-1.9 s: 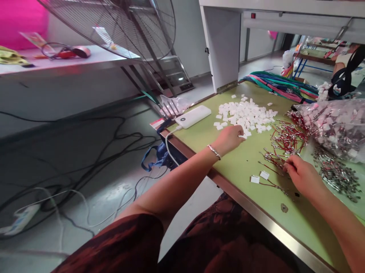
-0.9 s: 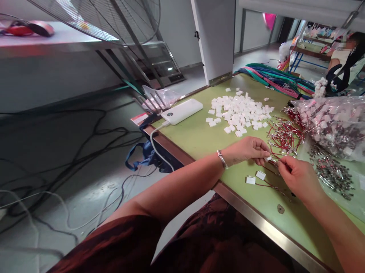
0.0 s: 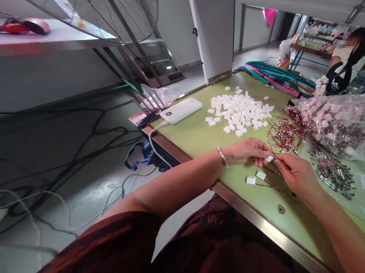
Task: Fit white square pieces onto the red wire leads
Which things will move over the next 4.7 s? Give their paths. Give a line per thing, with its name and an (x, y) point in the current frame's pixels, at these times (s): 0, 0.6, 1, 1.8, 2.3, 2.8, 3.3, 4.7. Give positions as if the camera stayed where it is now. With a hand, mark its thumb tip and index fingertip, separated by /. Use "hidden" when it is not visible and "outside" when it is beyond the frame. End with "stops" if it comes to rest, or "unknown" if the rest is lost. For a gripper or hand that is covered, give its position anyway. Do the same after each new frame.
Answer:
white square piece: (269, 159) (257, 183) (259, 194) stops
red wire lead: (275, 159) (269, 185) (272, 194) stops
white square piece: hidden hidden hidden (273, 139) (273, 142) (275, 150) (277, 158) (260, 177)
red wire lead: hidden hidden hidden (282, 152) (277, 153) (281, 154) (281, 159) (271, 185)
left hand: (273, 158)/(272, 158) (242, 126)/(242, 130) (245, 136)/(239, 134) (275, 140)/(280, 137) (274, 142)/(275, 140) (276, 150)/(278, 149) (279, 158)/(280, 158) (275, 141)/(267, 142)
right hand: (277, 161)/(275, 166) (267, 181)/(272, 192) (269, 166)/(269, 168) (287, 152)/(285, 155) (282, 155)/(284, 165) (280, 154)/(284, 165) (279, 159)/(281, 171) (277, 157)/(278, 159)

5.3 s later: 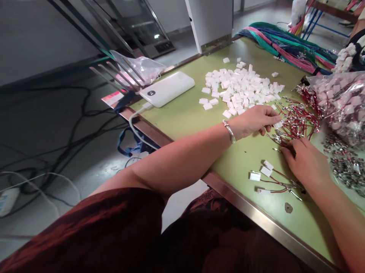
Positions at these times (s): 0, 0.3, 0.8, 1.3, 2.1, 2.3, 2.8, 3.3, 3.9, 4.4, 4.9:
white square piece: (278, 124) (278, 124) (280, 128) (285, 138) (271, 169) (269, 163) stops
red wire lead: hidden (293, 142) (288, 144) (293, 144) (282, 175) stops
white square piece: hidden hidden hidden hidden hidden hidden (267, 118) (282, 131) (290, 140) (282, 148) (268, 166)
red wire lead: hidden hidden hidden hidden hidden hidden (286, 146) (287, 145) (294, 145) (292, 155) (280, 177)
left hand: (283, 120)/(277, 123) (280, 120)/(277, 122) (284, 124)/(280, 126) (291, 137)/(286, 135) (267, 101)/(263, 107) (265, 112)/(262, 113) (268, 121)/(275, 119) (288, 125)/(282, 130) (292, 141)/(293, 139) (281, 121)/(278, 113) (251, 112)/(253, 109)
right hand: (287, 146)/(289, 148) (296, 143)/(296, 144) (292, 148)/(292, 150) (295, 146)/(292, 156) (283, 169)/(284, 179) (287, 157)/(284, 156) (292, 149)/(292, 156) (291, 150)/(292, 159) (293, 149)/(293, 156) (285, 157)/(285, 165) (303, 142)/(300, 142)

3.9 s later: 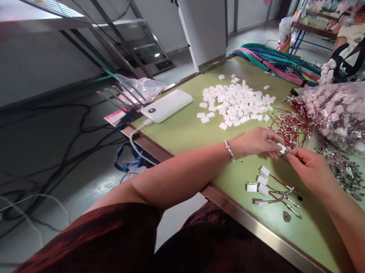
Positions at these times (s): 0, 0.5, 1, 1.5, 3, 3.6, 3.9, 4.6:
white square piece: (282, 149) (276, 156) (263, 175) stops
red wire lead: (287, 152) (286, 163) (277, 185) (277, 185) (277, 185) hidden hidden hidden
white square piece: hidden hidden hidden (260, 117) (279, 142) (277, 156) (273, 162) (268, 166)
red wire lead: hidden hidden (291, 149) (279, 148) (292, 149) (283, 158) (280, 164) (278, 172)
left hand: (284, 149)/(285, 147) (273, 131)/(270, 124) (245, 123)/(247, 120) (260, 122)/(263, 118) (280, 141)/(276, 139) (284, 159)/(279, 157) (283, 166)/(277, 161) (256, 120)/(246, 120)
right hand: (286, 156)/(287, 163) (278, 165)/(279, 173) (295, 149)/(293, 149) (288, 150)/(284, 150) (297, 154)/(295, 160) (284, 162)/(283, 168) (281, 167)/(282, 175) (275, 171)/(273, 175)

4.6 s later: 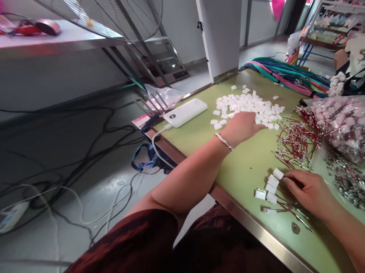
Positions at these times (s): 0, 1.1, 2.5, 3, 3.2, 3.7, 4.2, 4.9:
white square piece: hidden (263, 140) (280, 151) (284, 159) (286, 163) (280, 167) (274, 175) (274, 175)
red wire lead: hidden (287, 160) (292, 163) (291, 162) (292, 165) (289, 175) (287, 188) (287, 188)
left hand: (266, 129)/(256, 128) (262, 143)/(265, 140) (285, 148)/(287, 147) (290, 160)/(285, 159) (291, 164)/(288, 163) (274, 134)/(265, 133) (247, 130)/(249, 132) (268, 134)/(272, 129)
right hand: (285, 180)/(282, 183) (294, 166)/(293, 170) (300, 168)/(298, 174) (296, 167)/(293, 170) (293, 169)/(291, 174) (284, 176)/(283, 180) (294, 165)/(293, 165) (291, 163)/(291, 166)

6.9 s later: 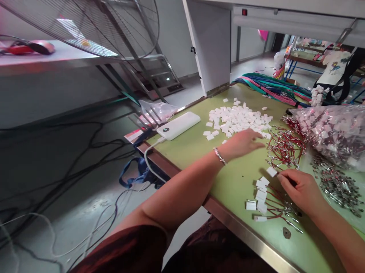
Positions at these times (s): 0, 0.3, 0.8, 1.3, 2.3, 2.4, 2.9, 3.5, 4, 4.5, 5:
red wire lead: (281, 177) (279, 187) (279, 187) (279, 187) hidden hidden hidden hidden hidden hidden hidden
white square piece: hidden (248, 144) (255, 148) (269, 154) (272, 163) (271, 167) (271, 171) (270, 175) (268, 173) stops
red wire lead: hidden hidden (280, 166) (280, 164) (279, 168) (279, 172) (278, 173) (279, 181) (279, 187) (279, 187) hidden
white square piece: hidden hidden hidden hidden hidden hidden hidden hidden (239, 141) (264, 147) (270, 155)
left hand: (263, 148)/(262, 142) (245, 147)/(245, 145) (253, 151)/(255, 148) (267, 158)/(271, 154) (275, 167)/(276, 164) (275, 169)/(277, 166) (278, 170)/(278, 170) (245, 134)/(240, 138) (235, 146)/(240, 144) (264, 149)/(266, 145) (273, 156)/(274, 154)
right hand: (279, 179)/(277, 184) (284, 173)/(282, 175) (285, 172)/(285, 175) (286, 170)/(284, 170) (283, 172)/(281, 175) (281, 173)/(280, 179) (281, 175)/(280, 181) (279, 182)/(278, 189) (281, 174)/(283, 177) (287, 170)/(285, 170) (282, 173)/(283, 184)

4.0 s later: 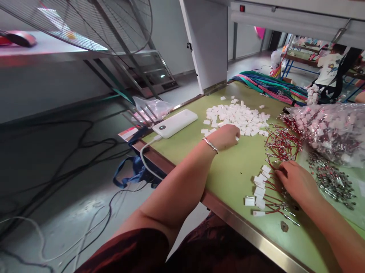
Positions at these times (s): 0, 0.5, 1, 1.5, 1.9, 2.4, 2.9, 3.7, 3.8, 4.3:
white square piece: (237, 139) (262, 144) (267, 151) (269, 153) (269, 152) (269, 153) (273, 162) (266, 170) stops
red wire lead: hidden (281, 161) (278, 167) (281, 161) (280, 165) (279, 167) (278, 165) (277, 182) stops
left hand: (234, 144)/(238, 141) (263, 145)/(264, 142) (271, 153)/(272, 151) (270, 154)/(274, 151) (272, 153)/(274, 150) (272, 155)/(274, 153) (276, 163)/(275, 162) (243, 133)/(243, 134) (244, 136)/(244, 135) (254, 140)/(256, 140)
right hand: (279, 170)/(280, 173) (285, 166)/(283, 166) (280, 169)/(281, 179) (285, 164)/(283, 174) (283, 166)/(284, 177) (282, 167)/(284, 179) (280, 170)/(282, 179) (278, 170)/(279, 170) (278, 169)/(278, 172) (281, 167)/(279, 171)

